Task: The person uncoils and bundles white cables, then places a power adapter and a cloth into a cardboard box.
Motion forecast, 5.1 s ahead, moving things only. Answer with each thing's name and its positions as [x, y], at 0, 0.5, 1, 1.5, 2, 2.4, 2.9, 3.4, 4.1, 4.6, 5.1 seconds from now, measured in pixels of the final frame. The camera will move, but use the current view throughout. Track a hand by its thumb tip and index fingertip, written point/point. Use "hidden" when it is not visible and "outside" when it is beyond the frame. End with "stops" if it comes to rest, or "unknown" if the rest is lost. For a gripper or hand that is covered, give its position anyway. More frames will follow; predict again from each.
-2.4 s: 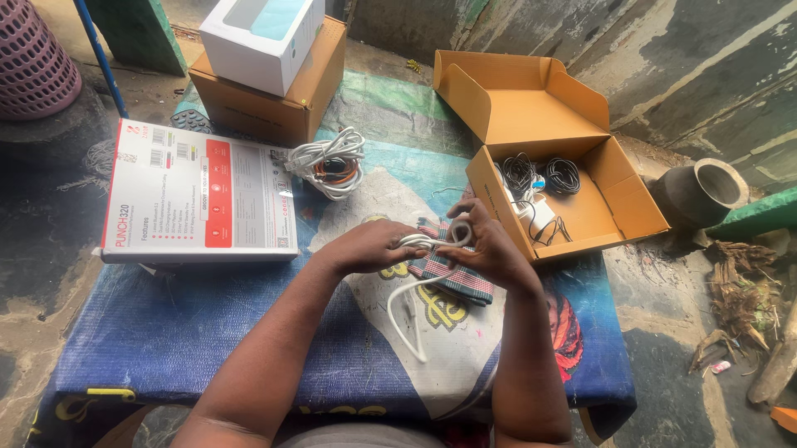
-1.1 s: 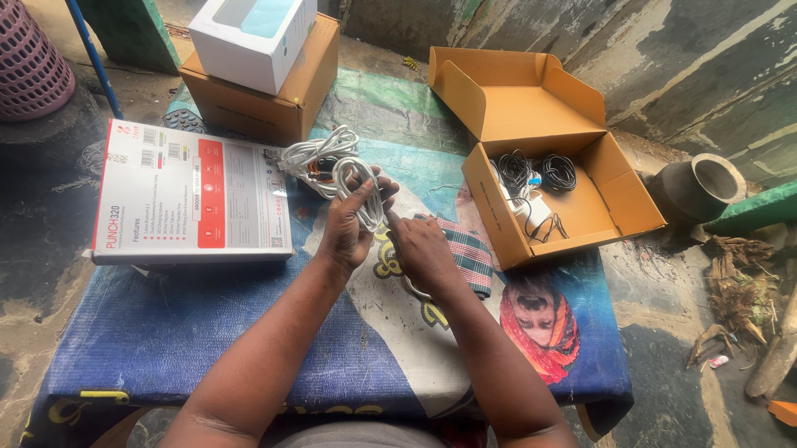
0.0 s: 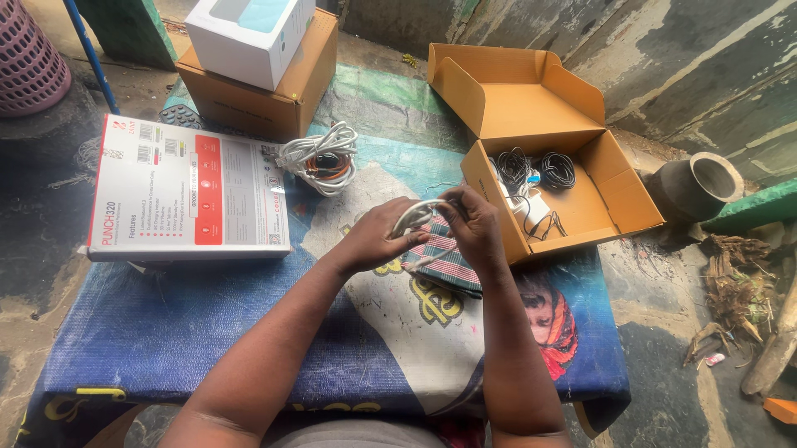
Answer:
white cable: [420, 215] [382, 200] [368, 196] [380, 202] [364, 196] [392, 212] [414, 233] [418, 229] [403, 211] [403, 212] [392, 208]
left hand: [430, 239]/[425, 213] [381, 186]/[400, 177] [359, 178]/[376, 168] [381, 191]/[397, 174] [365, 180]/[374, 161] [395, 213]/[411, 181] [409, 243]/[427, 228] [400, 236]/[411, 233] [394, 205]/[391, 186] [384, 192]/[390, 188] [378, 186]/[376, 207]
right hand: [439, 207]/[439, 202] [417, 211]/[423, 185] [383, 227]/[388, 217] [409, 223]/[410, 237] [384, 246]/[389, 242] [423, 211]/[431, 190] [436, 228]/[424, 198] [429, 223]/[423, 207] [426, 215]/[429, 206] [428, 208]/[416, 193] [412, 210]/[408, 192]

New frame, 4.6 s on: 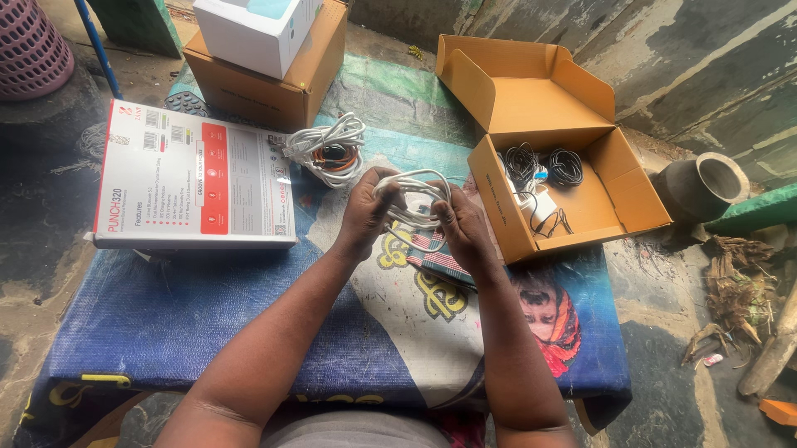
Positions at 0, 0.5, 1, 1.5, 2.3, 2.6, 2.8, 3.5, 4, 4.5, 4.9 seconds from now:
white cable: [413, 205] [403, 200] [402, 210] [411, 218] [434, 229] [434, 227] [436, 224] [434, 207] [438, 199] [423, 185] [420, 187]
left hand: [395, 184]/[400, 180] [389, 178]/[386, 199] [402, 187]/[396, 189] [407, 197]/[402, 186] [425, 244]/[434, 216] [425, 241]/[438, 215] [427, 239]/[439, 210] [429, 223]/[423, 208] [437, 229]/[439, 201] [432, 212]/[436, 199] [434, 215]/[435, 196]
right hand: [439, 202]/[427, 187] [423, 203]/[419, 185] [388, 265]/[412, 185] [420, 237]/[420, 215] [434, 257]/[428, 205] [436, 254]/[429, 205] [441, 244]/[430, 205] [465, 221]/[466, 193] [464, 189]/[461, 176] [447, 195]/[448, 168] [439, 203]/[440, 185]

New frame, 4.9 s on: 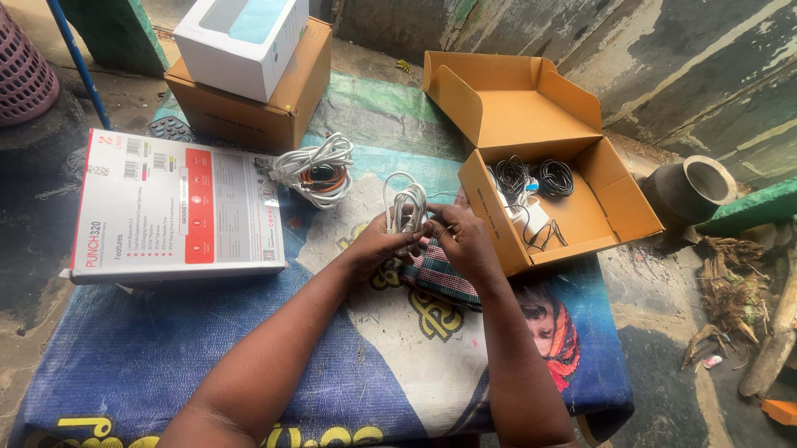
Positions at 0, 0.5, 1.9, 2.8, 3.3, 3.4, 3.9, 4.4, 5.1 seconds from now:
white cable: [406, 208] [426, 214] [404, 219] [387, 211] [390, 213] [391, 214] [402, 220] [401, 221] [422, 219]
left hand: [421, 235]/[422, 214] [423, 244]/[427, 217] [402, 217]/[398, 199] [369, 203]/[373, 178] [371, 200]/[369, 167] [374, 208]/[368, 167] [380, 211]/[376, 168] [400, 214]/[392, 187] [421, 228]/[417, 217]
right hand: [426, 223]/[426, 205] [444, 216]/[440, 216] [410, 230]/[417, 191] [405, 254]/[416, 195] [412, 252]/[418, 190] [409, 256]/[415, 193] [415, 241]/[424, 191] [411, 241]/[418, 205] [438, 226]/[435, 201]

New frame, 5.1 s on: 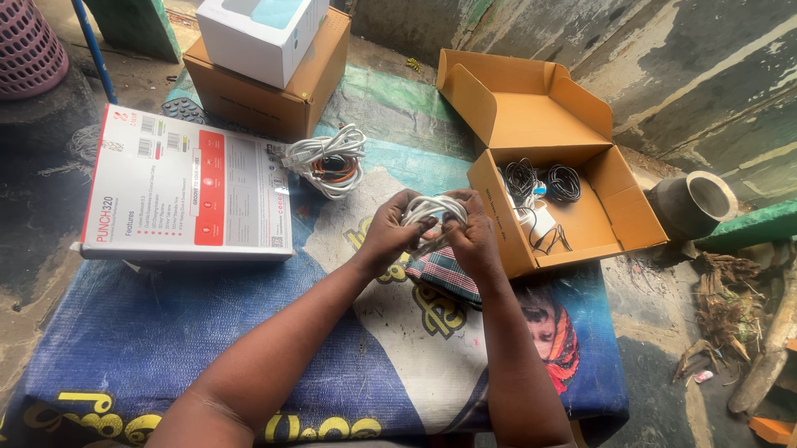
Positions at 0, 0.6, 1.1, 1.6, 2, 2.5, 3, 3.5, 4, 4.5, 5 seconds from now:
white cable: [433, 214] [428, 220] [424, 220] [423, 217] [410, 224] [414, 227] [421, 203] [414, 198] [427, 217] [420, 239] [417, 221]
left hand: [432, 223]/[429, 211] [419, 220]/[418, 208] [410, 212]/[414, 191] [419, 199]/[410, 186] [396, 188]/[390, 183] [412, 195]/[417, 182] [408, 203]/[419, 204] [403, 193]/[406, 190] [429, 211]/[424, 194] [428, 211]/[416, 177] [421, 205]/[414, 172]
right hand: [449, 222]/[447, 196] [439, 228]/[443, 223] [439, 223]/[437, 193] [437, 216]/[453, 182] [395, 272]/[417, 201] [420, 228]/[419, 200] [427, 213]/[437, 194] [413, 220]/[437, 194] [442, 207]/[441, 188] [434, 207]/[420, 198] [442, 216]/[449, 175]

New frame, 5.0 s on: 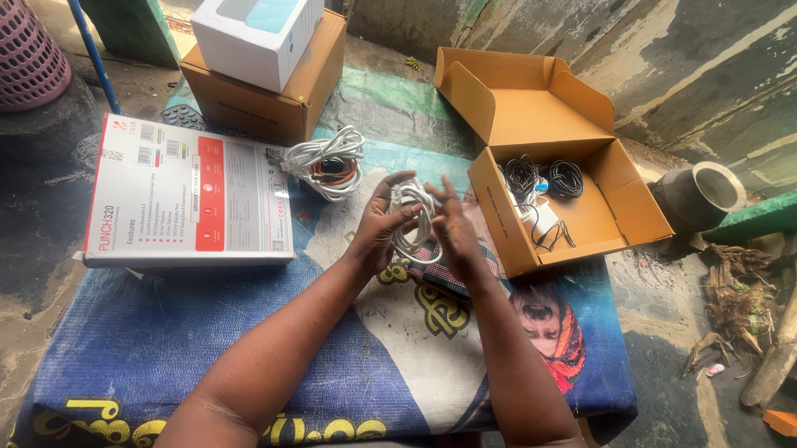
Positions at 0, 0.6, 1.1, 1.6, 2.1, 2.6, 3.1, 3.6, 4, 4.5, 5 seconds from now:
white cable: [415, 221] [404, 223] [392, 220] [389, 213] [382, 209] [399, 220] [415, 213] [439, 233] [443, 228] [417, 193] [422, 199]
left hand: [419, 206]/[412, 172] [402, 189]/[388, 174] [385, 187]/[384, 165] [386, 196]/[376, 171] [370, 186]/[361, 168] [380, 199]/[372, 193] [400, 191]/[402, 182] [436, 243]/[436, 218] [431, 241]/[427, 220] [420, 206]/[410, 208] [426, 214]/[421, 211]
right hand: [440, 217]/[447, 174] [446, 217]/[461, 172] [424, 218]/[417, 240] [394, 234]/[406, 206] [378, 254]/[391, 196] [391, 254]/[405, 201] [421, 227]/[422, 214] [430, 230]/[430, 220] [438, 223]/[442, 219] [472, 203]/[468, 195] [466, 206]/[459, 193]

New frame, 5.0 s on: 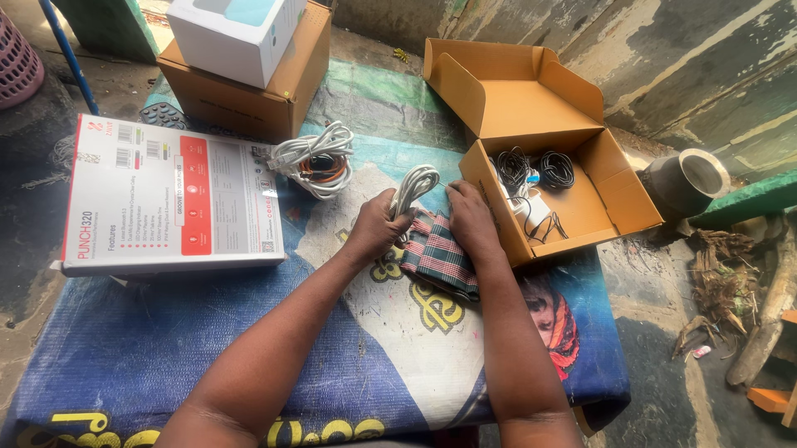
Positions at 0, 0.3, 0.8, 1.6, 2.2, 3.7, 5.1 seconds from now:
white cable: [411, 195] [413, 200] [420, 205] [407, 192] [410, 198] [403, 213] [413, 234]
thin black twist tie: [446, 189] [449, 190] [444, 204] [411, 213] hidden hidden hidden
right hand: [456, 202]/[449, 188] [449, 196]/[449, 185] [446, 201]/[455, 196] [413, 218]/[415, 209] [424, 209]/[419, 202] [416, 212]/[414, 206] [405, 236]/[412, 221]

